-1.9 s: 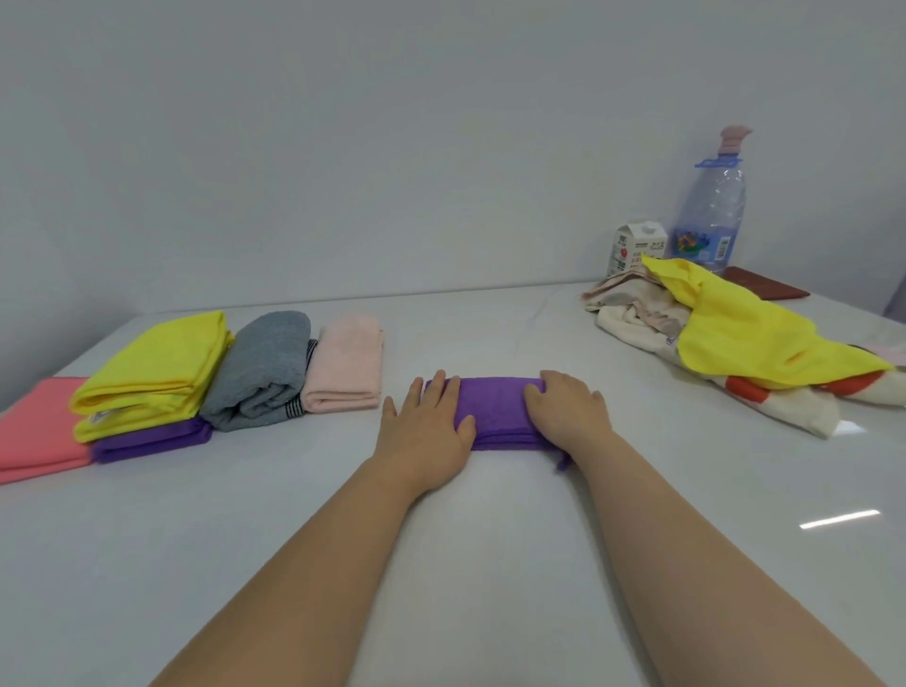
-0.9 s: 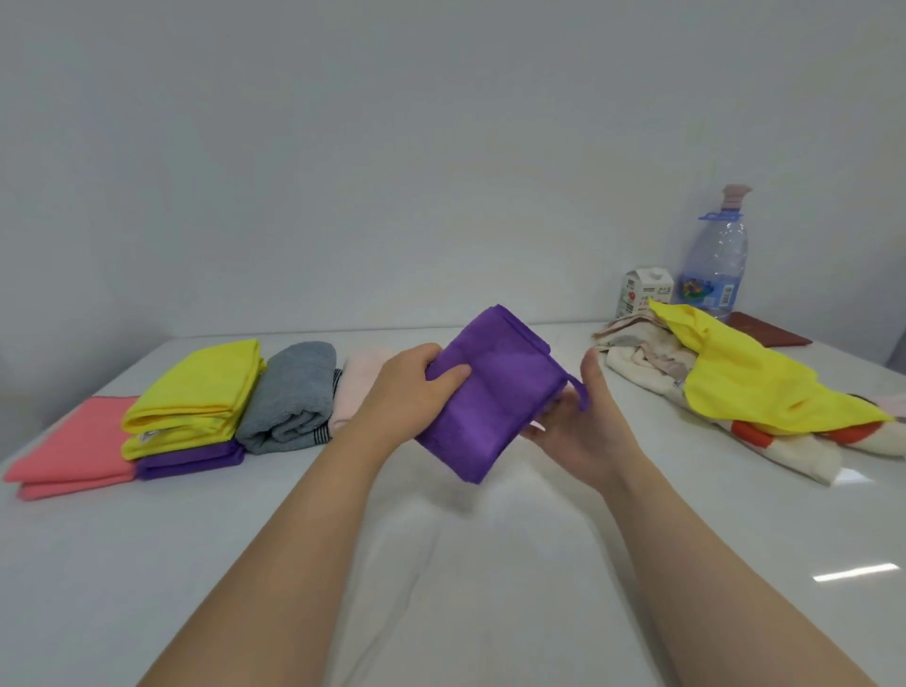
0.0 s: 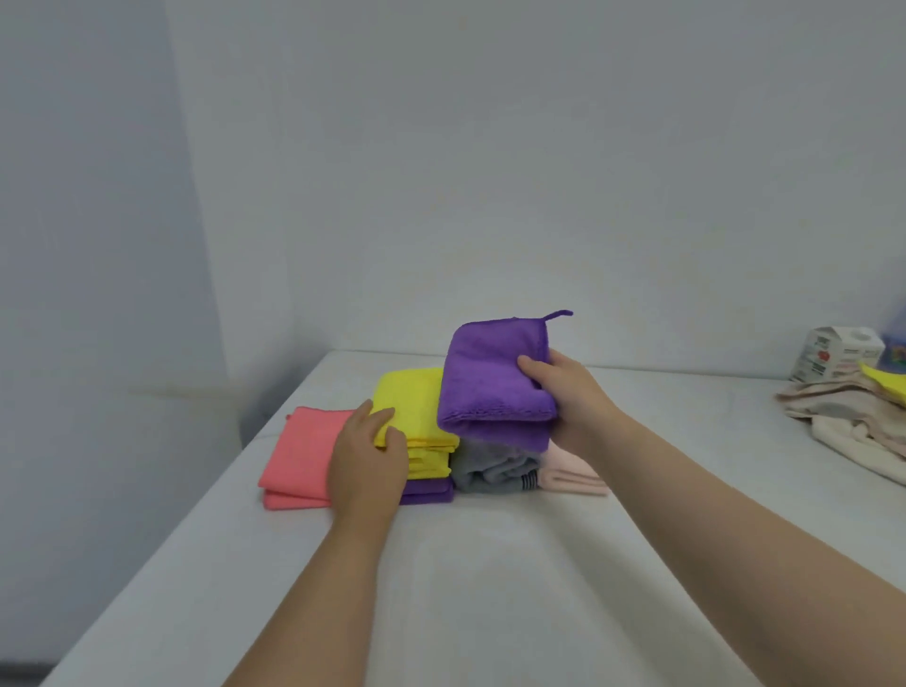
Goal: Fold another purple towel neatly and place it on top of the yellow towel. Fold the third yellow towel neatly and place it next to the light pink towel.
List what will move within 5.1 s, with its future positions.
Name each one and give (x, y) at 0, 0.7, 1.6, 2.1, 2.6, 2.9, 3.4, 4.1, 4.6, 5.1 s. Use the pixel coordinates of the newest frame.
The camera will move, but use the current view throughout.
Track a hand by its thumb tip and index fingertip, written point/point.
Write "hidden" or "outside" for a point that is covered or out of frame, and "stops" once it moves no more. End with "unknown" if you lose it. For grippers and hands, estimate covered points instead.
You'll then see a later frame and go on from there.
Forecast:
purple towel: (497, 382) (415, 393) (405, 411) (415, 394) (394, 396) stops
yellow towel: (888, 381) (888, 381) (888, 381) (888, 381) (888, 381) (888, 381) (888, 381) outside (889, 527) (873, 537)
left hand: (384, 429)/(392, 413) (371, 401)/(365, 372) (378, 430)/(381, 397) (436, 431)/(441, 419) (658, 493)/(649, 450) (762, 507)/(729, 453) (841, 545)/(799, 500) (682, 466)/(671, 440) (746, 513)/(735, 506) (717, 508)/(708, 482)
right hand: (515, 361)/(504, 352) (423, 378)/(420, 379) (405, 402)/(408, 382) (508, 401)/(493, 390) (715, 487)/(695, 466) (845, 532)/(837, 499) outside (859, 508)/(812, 472) (814, 524)/(814, 513) (796, 541)/(774, 549)

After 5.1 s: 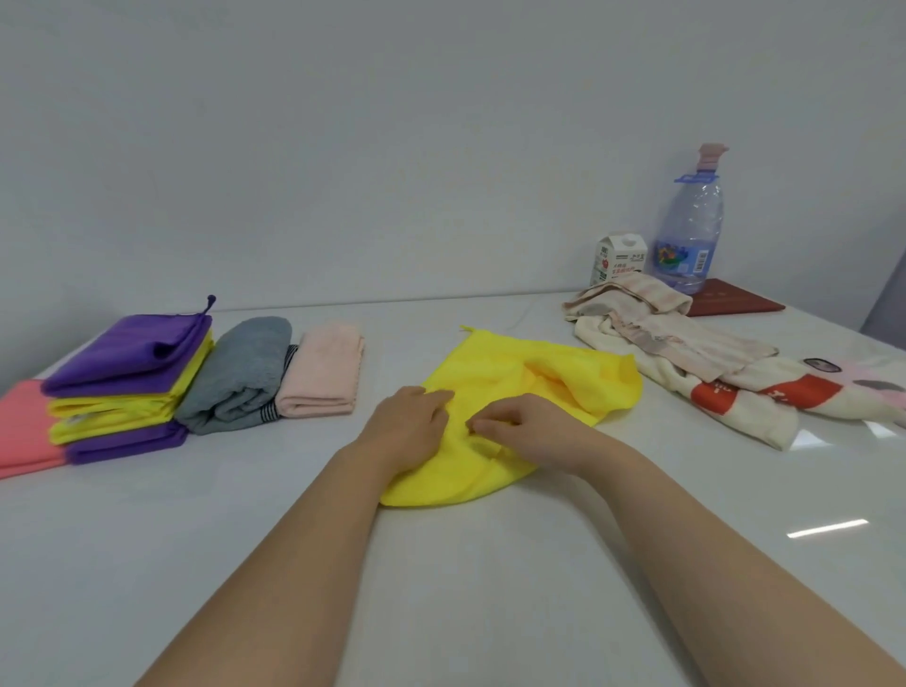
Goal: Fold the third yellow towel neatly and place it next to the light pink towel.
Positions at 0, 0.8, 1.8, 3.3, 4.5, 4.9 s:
yellow towel: (510, 404) (505, 434) (517, 467) (502, 431) (519, 395) (515, 395)
left hand: (443, 406)/(450, 385) (458, 426)/(447, 388) (428, 358)/(438, 344) (391, 342)/(390, 338) (414, 371)/(417, 370) (403, 401)/(427, 393)
right hand: (476, 419)/(470, 430) (536, 405)/(559, 404) (579, 364)/(575, 366) (566, 340)/(575, 351) (625, 321)/(615, 347) (634, 365)/(636, 391)

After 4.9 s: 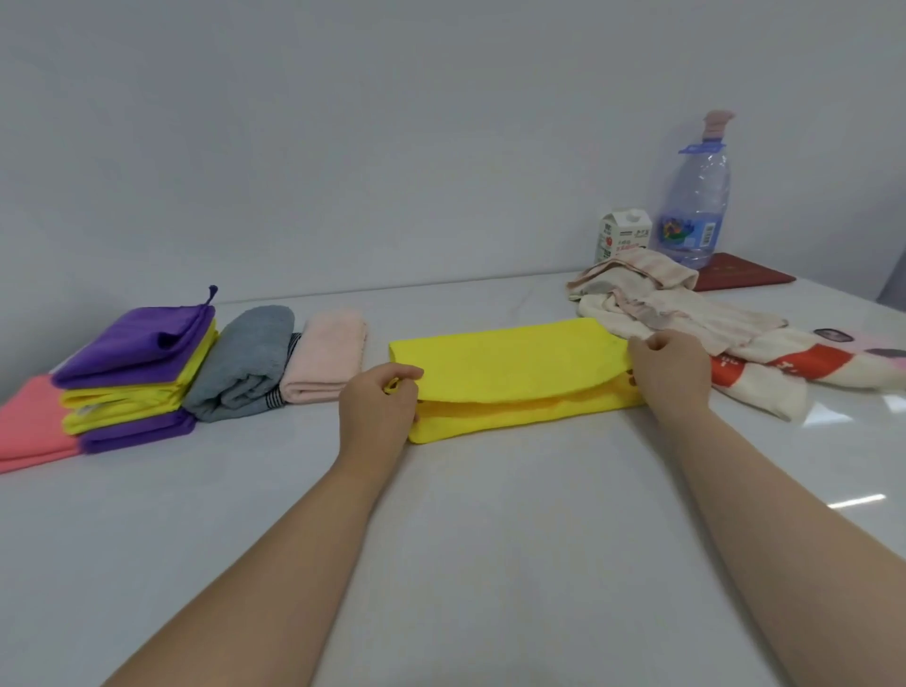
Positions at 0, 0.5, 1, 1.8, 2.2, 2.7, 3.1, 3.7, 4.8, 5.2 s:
yellow towel: (518, 375) (517, 376) (508, 398) (510, 411) (513, 411) (520, 410) (500, 381) (487, 371) (470, 402) (471, 408)
left hand: (404, 384)/(428, 375) (434, 404)/(415, 416) (462, 378)/(435, 406) (463, 384)/(434, 357) (456, 383)/(425, 358) (455, 382)/(425, 357) (463, 329)/(465, 290) (433, 295)/(429, 309) (383, 286)/(387, 295) (368, 322)/(387, 325)
right hand: (637, 340)/(640, 367) (655, 377)/(663, 364) (550, 373)/(573, 387) (554, 361)/(582, 343) (593, 357)/(602, 343) (602, 347)/(601, 328) (482, 288)/(484, 269) (448, 293)/(457, 282) (514, 268)/(519, 277) (522, 298)/(510, 303)

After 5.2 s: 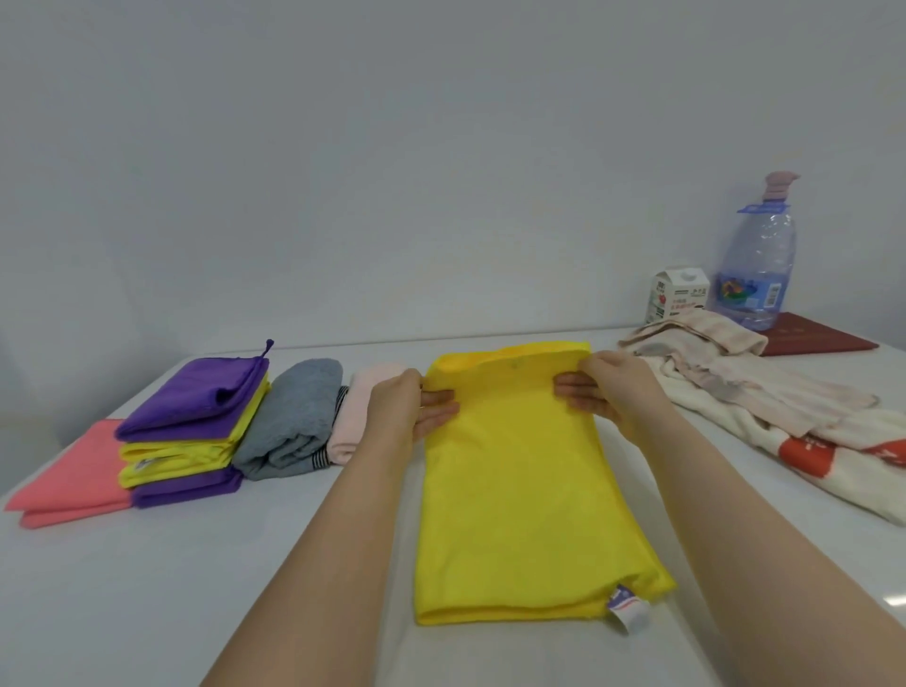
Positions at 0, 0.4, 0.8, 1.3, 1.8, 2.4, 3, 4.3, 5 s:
yellow towel: (524, 482) (525, 455) (522, 472) (524, 477) (519, 475) (529, 494) (533, 503) (535, 497) (541, 494)
left hand: (419, 383)/(438, 387) (451, 409)/(449, 400) (435, 477)/(447, 454) (438, 490)/(457, 469) (456, 482)/(454, 449) (418, 465)/(427, 426) (412, 471)/(428, 469) (477, 490)/(463, 447) (479, 489)/(469, 446)
right hand: (579, 364)/(566, 369) (594, 383)/(592, 382) (607, 484)/(595, 476) (605, 484)/(603, 498) (574, 433)/(576, 410) (513, 479)/(503, 436) (516, 488)/(497, 439) (579, 453)/(608, 441) (574, 451)/(586, 429)

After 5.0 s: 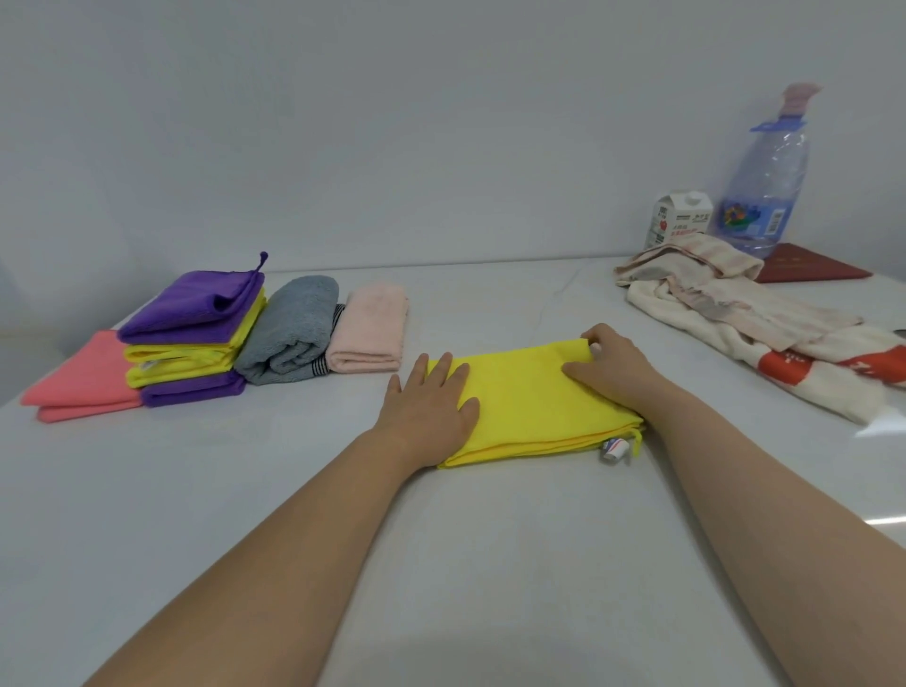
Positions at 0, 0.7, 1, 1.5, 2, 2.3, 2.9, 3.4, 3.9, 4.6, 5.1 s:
yellow towel: (531, 402) (506, 391) (488, 378) (518, 390) (507, 373) (506, 390) (505, 406) (514, 407) (522, 411) (502, 412) (517, 408)
left hand: (472, 394)/(464, 358) (494, 328)/(504, 312) (472, 310)/(480, 312) (442, 331)/(448, 319) (435, 334)/(442, 326) (443, 353)/(439, 352) (434, 408)/(449, 402) (481, 371)/(473, 382) (500, 418)/(494, 368) (469, 407)/(456, 364) (473, 407)/(457, 355)
right hand: (565, 364)/(578, 345) (534, 328)/(523, 312) (554, 390)/(571, 390) (560, 314)/(563, 317) (575, 332)/(564, 322) (567, 370)/(557, 349) (566, 402)/(558, 387) (537, 411)/(571, 417) (536, 347)/(538, 355) (532, 385)/(542, 366) (549, 384)/(562, 374)

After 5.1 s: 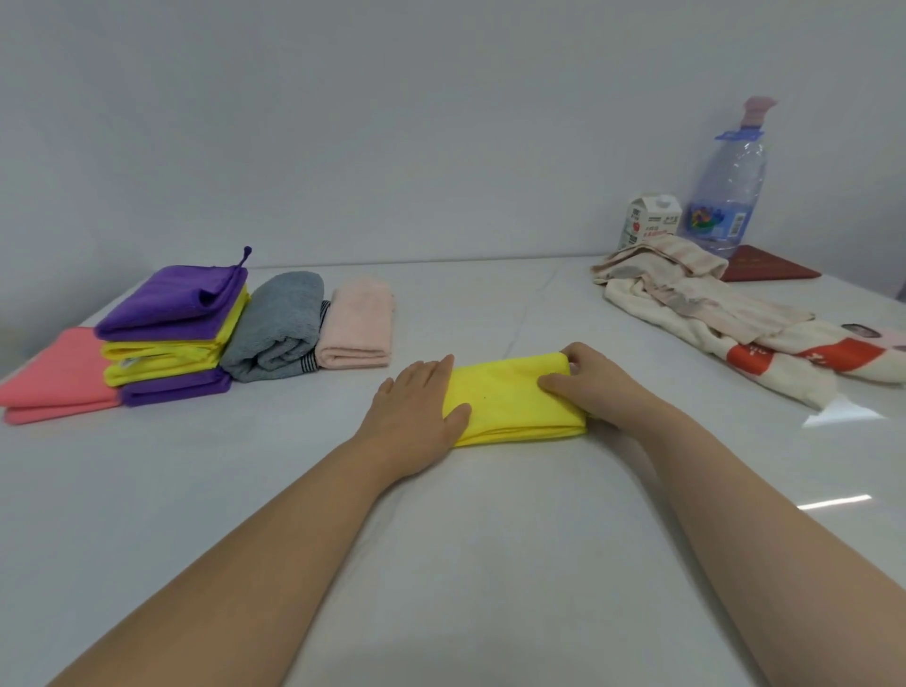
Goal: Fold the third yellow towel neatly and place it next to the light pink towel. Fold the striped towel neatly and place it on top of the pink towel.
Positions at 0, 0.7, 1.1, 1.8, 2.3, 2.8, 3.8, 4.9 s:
yellow towel: (510, 399) (515, 400) (493, 376) (447, 328) (429, 318) stops
cream towel with red stripe: (773, 357) (773, 357) (773, 357) (773, 357) (773, 357) (773, 357) (773, 357) (631, 381)
left hand: (465, 400)/(448, 350) (489, 384)/(491, 380) (467, 363)/(457, 368) (385, 317)/(381, 311) (422, 335)/(415, 317) (414, 329)/(410, 316) (491, 354)/(480, 312) (504, 355)/(499, 325)
right hand: (537, 377)/(549, 367) (574, 299)/(519, 325) (504, 366)/(494, 346) (459, 313)/(458, 310) (462, 289)/(469, 257) (433, 324)/(428, 305) (545, 341)/(551, 325) (620, 339)/(613, 350)

